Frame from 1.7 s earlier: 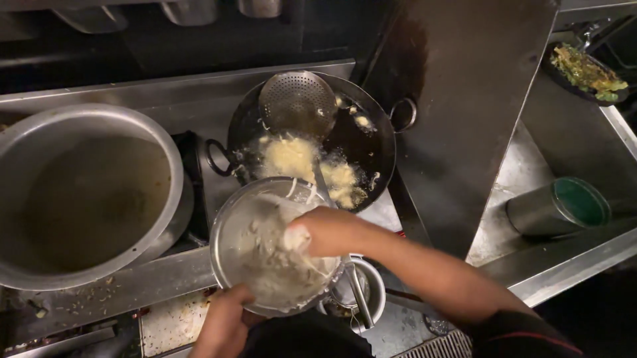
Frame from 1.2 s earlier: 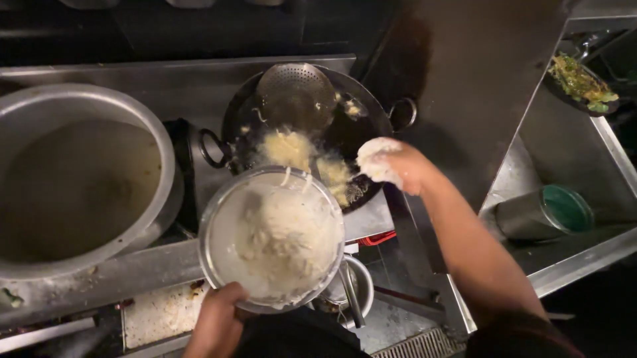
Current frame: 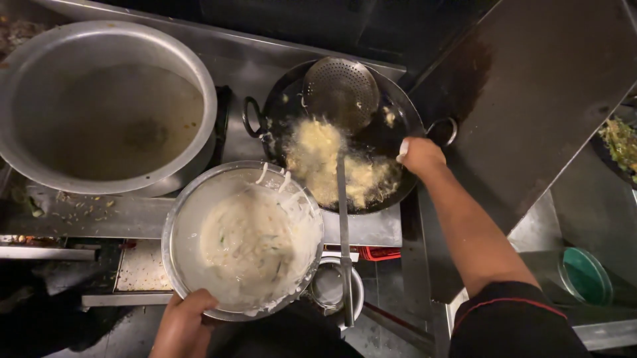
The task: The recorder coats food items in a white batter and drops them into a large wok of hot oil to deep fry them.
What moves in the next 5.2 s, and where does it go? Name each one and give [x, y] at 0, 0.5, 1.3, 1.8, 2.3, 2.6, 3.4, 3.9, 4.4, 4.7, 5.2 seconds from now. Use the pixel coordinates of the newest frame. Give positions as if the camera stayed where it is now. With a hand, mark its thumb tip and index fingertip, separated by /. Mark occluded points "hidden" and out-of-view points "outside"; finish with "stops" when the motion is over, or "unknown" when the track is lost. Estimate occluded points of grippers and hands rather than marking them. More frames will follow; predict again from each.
steel batter bowl: [243, 241] [242, 239] [266, 237] [262, 240] [246, 241] [261, 246] [254, 234] [244, 226] [246, 229] [259, 223] [276, 230]
handful of battered vegetable strips: hidden hidden hidden hidden [250, 242] [274, 232] [389, 168] [392, 157] [396, 148] [394, 138] hidden
left hand: [211, 298]/[212, 276] [209, 296]/[215, 271] [236, 285]/[233, 262] [227, 287]/[232, 264] [217, 292]/[218, 260] [226, 290]/[224, 259] [223, 283]/[220, 249] [215, 280]/[212, 251] [217, 282]/[213, 249] [226, 271]/[224, 242] [250, 281]/[243, 249]
right hand: [399, 159]/[404, 150] [397, 149]/[398, 143] [263, 275]/[240, 260] [241, 294]/[260, 277] [249, 262]/[244, 231] [276, 240]/[270, 222] [383, 164]/[375, 159] [391, 160]/[389, 154] [397, 151]/[396, 144] [393, 134]/[383, 128] [276, 276]/[270, 262]

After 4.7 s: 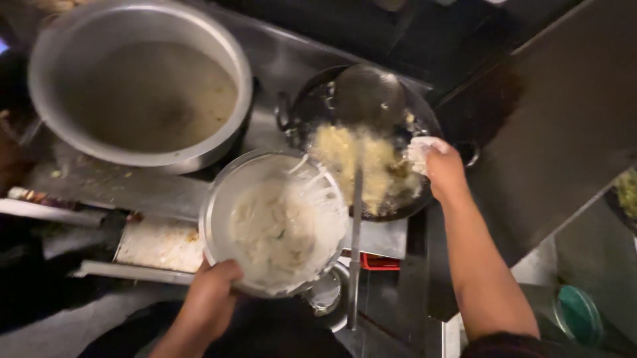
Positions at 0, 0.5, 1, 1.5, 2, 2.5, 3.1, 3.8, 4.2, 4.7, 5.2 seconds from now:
steel batter bowl: [274, 224] [289, 233] [267, 238] [277, 247] [278, 239] [265, 227] [267, 219] [280, 202] [291, 202] [284, 209] [278, 206]
handful of battered vegetable strips: hidden hidden hidden [298, 245] [309, 212] [318, 128] [322, 105] hidden hidden hidden hidden
left hand: [237, 269]/[236, 239] [258, 282]/[254, 248] [236, 285]/[239, 261] [243, 287]/[238, 261] [246, 284]/[238, 255] [236, 273]/[226, 244] [247, 271]/[228, 243] [258, 245]/[245, 223] [260, 243]/[253, 216] [255, 248]/[255, 230] [252, 247]/[264, 247]
right hand: [419, 150]/[409, 143] [284, 280]/[279, 264] [277, 291]/[271, 277] [295, 260]/[285, 248] [305, 221]/[298, 204] [313, 130]/[313, 120] [318, 110]/[315, 110] [288, 191]/[285, 167] [308, 229]/[297, 221] [286, 257]/[285, 246] [305, 250]/[302, 246]

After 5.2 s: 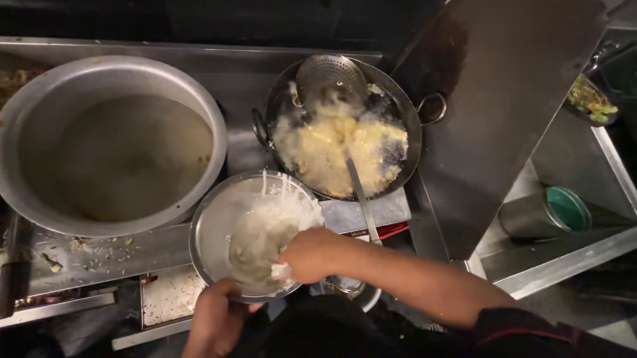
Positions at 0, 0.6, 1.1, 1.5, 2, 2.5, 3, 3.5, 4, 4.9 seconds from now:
steel batter bowl: [257, 236] [256, 246] [264, 246] [266, 249] [271, 246] [275, 246] [277, 246] [290, 224] [291, 223] [278, 227]
handful of battered vegetable strips: [281, 271] [285, 282] [294, 269] [297, 181] [292, 118] [296, 107] [294, 91] hidden hidden hidden
left hand: [239, 284]/[252, 280] [234, 293]/[249, 275] [238, 290]/[252, 279] [241, 292]/[236, 271] [254, 296]/[237, 269] [259, 299]/[238, 271] [263, 299]/[238, 271] [274, 273]/[256, 248] [269, 268]/[258, 246] [256, 272]/[264, 265]
right hand: [294, 276]/[290, 272] [296, 287]/[290, 286] [302, 279]/[282, 266] [303, 180]/[285, 171] [286, 122]/[293, 112] [291, 109]/[295, 103] [291, 102]/[290, 92] [272, 216]/[272, 198] [301, 227]/[300, 222] [289, 276]/[284, 272]

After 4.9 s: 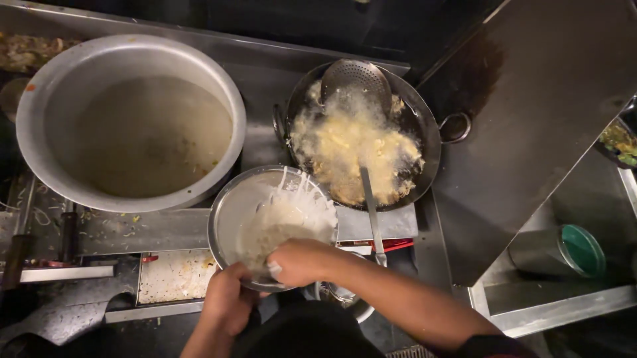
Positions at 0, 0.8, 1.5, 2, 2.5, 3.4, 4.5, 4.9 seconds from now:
steel batter bowl: [273, 229] [280, 239] [280, 233] [288, 240] [288, 236] [290, 238] [296, 219] [293, 218]
handful of battered vegetable strips: hidden [291, 285] [309, 186] [319, 106] [325, 100] [334, 101] hidden hidden
left hand: [250, 272]/[258, 265] [249, 275]/[263, 268] [253, 274]/[250, 253] [260, 287]/[245, 254] [261, 284]/[244, 249] [262, 284]/[248, 247] [272, 255]/[262, 233] [269, 254]/[262, 233]
right hand: [281, 277]/[276, 273] [298, 292]/[301, 286] [304, 190]/[298, 179] [312, 115]/[319, 102] [321, 106]/[324, 96] [329, 100]/[325, 100] [274, 233]/[276, 221] [289, 259]/[287, 254]

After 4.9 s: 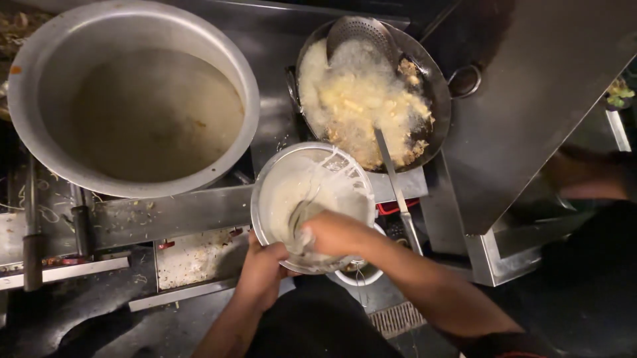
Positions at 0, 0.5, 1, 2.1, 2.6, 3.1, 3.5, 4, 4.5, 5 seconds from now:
steel batter bowl: [313, 208] [313, 211] [312, 204] [292, 200] [287, 209] [294, 209] [292, 210] [291, 217] [287, 218] [297, 220]
handful of battered vegetable strips: hidden hidden hidden hidden hidden hidden [301, 251] [301, 262] [310, 268] [325, 193]
left hand: [289, 248]/[279, 222] [284, 250]/[274, 222] [281, 247]/[272, 217] [264, 241]/[263, 221] [258, 249]/[267, 235] [262, 243]/[271, 233] [263, 246]/[272, 238] [261, 254]/[269, 249] [258, 254]/[265, 252] [268, 260]/[258, 234]
right hand: [307, 250]/[304, 244] [283, 241]/[289, 230] [301, 207]/[303, 189] [296, 246]/[293, 240] [309, 257]/[307, 252] [303, 255]/[303, 255] [296, 256]/[305, 251] [304, 269]/[301, 268] [308, 288]/[305, 264] [325, 194]/[313, 185]

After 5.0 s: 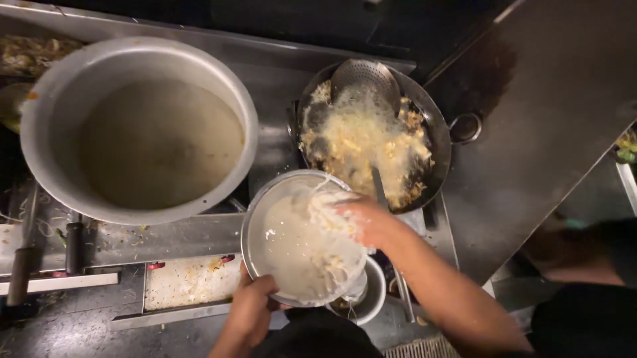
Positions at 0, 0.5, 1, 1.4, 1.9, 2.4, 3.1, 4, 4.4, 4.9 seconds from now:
steel batter bowl: [305, 239] [300, 244] [297, 239] [298, 235] [298, 226] [312, 232] [287, 240] [305, 249] [301, 251] [272, 286]
handful of battered vegetable strips: [333, 212] [346, 114] [346, 107] [352, 110] hidden hidden hidden hidden hidden hidden
handful of battered vegetable strips: hidden hidden hidden hidden hidden hidden [316, 281] [431, 166] [425, 146] hidden
left hand: [274, 279]/[265, 252] [268, 288]/[255, 255] [267, 284]/[253, 247] [272, 275]/[256, 245] [276, 268]/[262, 239] [286, 268]/[278, 241] [258, 279]/[269, 274] [281, 299]/[283, 279] [282, 303]/[282, 281] [260, 337]/[250, 315]
right hand: [333, 212]/[322, 204] [337, 119]/[342, 118] [343, 114]/[345, 108] [350, 122]/[349, 114] [323, 211]/[311, 200] [292, 291]/[302, 274] [329, 288]/[319, 285] [426, 168]/[422, 161] [423, 148]/[428, 142] [296, 328]/[284, 310]

